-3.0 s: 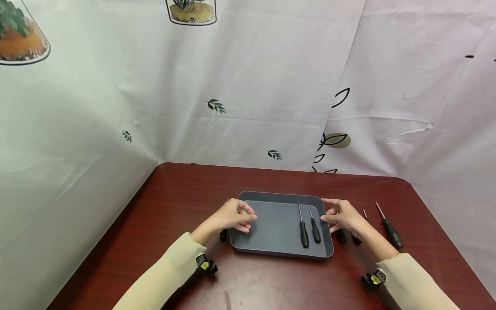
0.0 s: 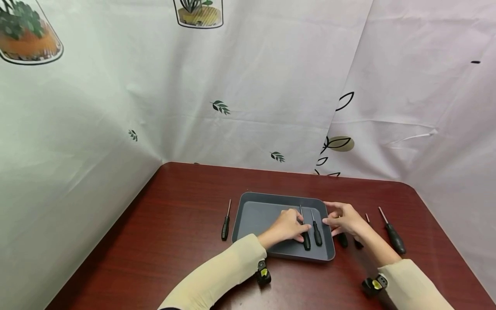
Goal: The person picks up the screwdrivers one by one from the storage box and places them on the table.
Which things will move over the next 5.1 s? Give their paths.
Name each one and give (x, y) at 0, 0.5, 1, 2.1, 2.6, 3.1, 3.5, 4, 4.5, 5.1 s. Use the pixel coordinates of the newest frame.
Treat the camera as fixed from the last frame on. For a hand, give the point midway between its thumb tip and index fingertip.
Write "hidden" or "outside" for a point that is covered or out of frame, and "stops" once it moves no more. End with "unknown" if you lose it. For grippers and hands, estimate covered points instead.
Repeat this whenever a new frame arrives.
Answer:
black straight-handled screwdriver: (305, 231) (305, 231) (304, 231) (302, 231) (300, 231) (297, 229) (293, 227) (288, 226) (279, 221) (264, 215)
left hand: (306, 227) (305, 232) (305, 233) (301, 233) (302, 232) (299, 230) (295, 228) (289, 225) (280, 221) (264, 214)

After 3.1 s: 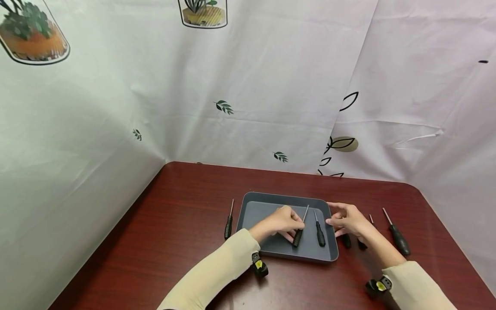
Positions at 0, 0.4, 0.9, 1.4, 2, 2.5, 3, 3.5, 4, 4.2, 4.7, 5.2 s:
black straight-handled screwdriver: (300, 229) (296, 228) (291, 226) (282, 221) (267, 215) (255, 214) (241, 211) (234, 209) (221, 208) (217, 208) (213, 210) (212, 214)
left hand: (302, 230) (298, 228) (292, 225) (283, 221) (267, 214) (255, 211) (240, 209) (230, 207) (218, 205) (213, 205) (209, 208) (209, 213)

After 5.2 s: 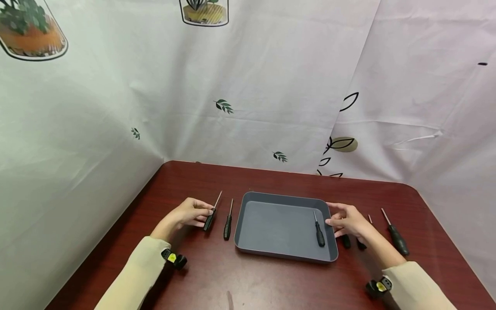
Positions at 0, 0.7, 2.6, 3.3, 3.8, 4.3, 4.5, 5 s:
left hand: (208, 213) (206, 217) (207, 216) (215, 210) (233, 210) (254, 215) (261, 217) (273, 220)

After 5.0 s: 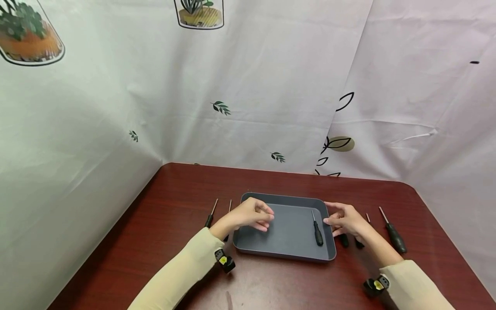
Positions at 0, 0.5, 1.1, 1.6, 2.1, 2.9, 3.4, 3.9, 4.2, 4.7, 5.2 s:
left hand: (271, 220) (284, 222) (298, 225) (310, 226) (316, 230) (322, 232) (323, 233) (324, 234) (326, 233) (326, 233) (322, 234)

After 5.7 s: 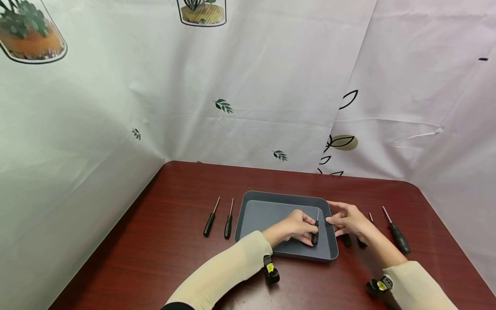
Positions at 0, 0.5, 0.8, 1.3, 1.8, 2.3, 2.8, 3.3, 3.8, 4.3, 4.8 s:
short black contoured-handle screwdriver: (315, 229) (307, 227) (303, 225) (294, 222) (285, 219) (271, 216) (257, 212) (246, 211) (234, 207) (220, 205) (208, 206)
left hand: (317, 232) (308, 230) (303, 227) (293, 224) (284, 221) (268, 217) (253, 213) (242, 211) (229, 208) (213, 205) (201, 207)

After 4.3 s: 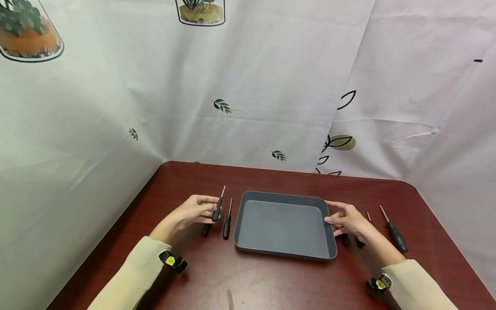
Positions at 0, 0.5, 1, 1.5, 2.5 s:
short black contoured-handle screwdriver: (219, 205) (206, 206) (200, 206) (197, 208) hidden
left hand: (211, 206) (199, 207) (193, 207) (191, 208) unknown

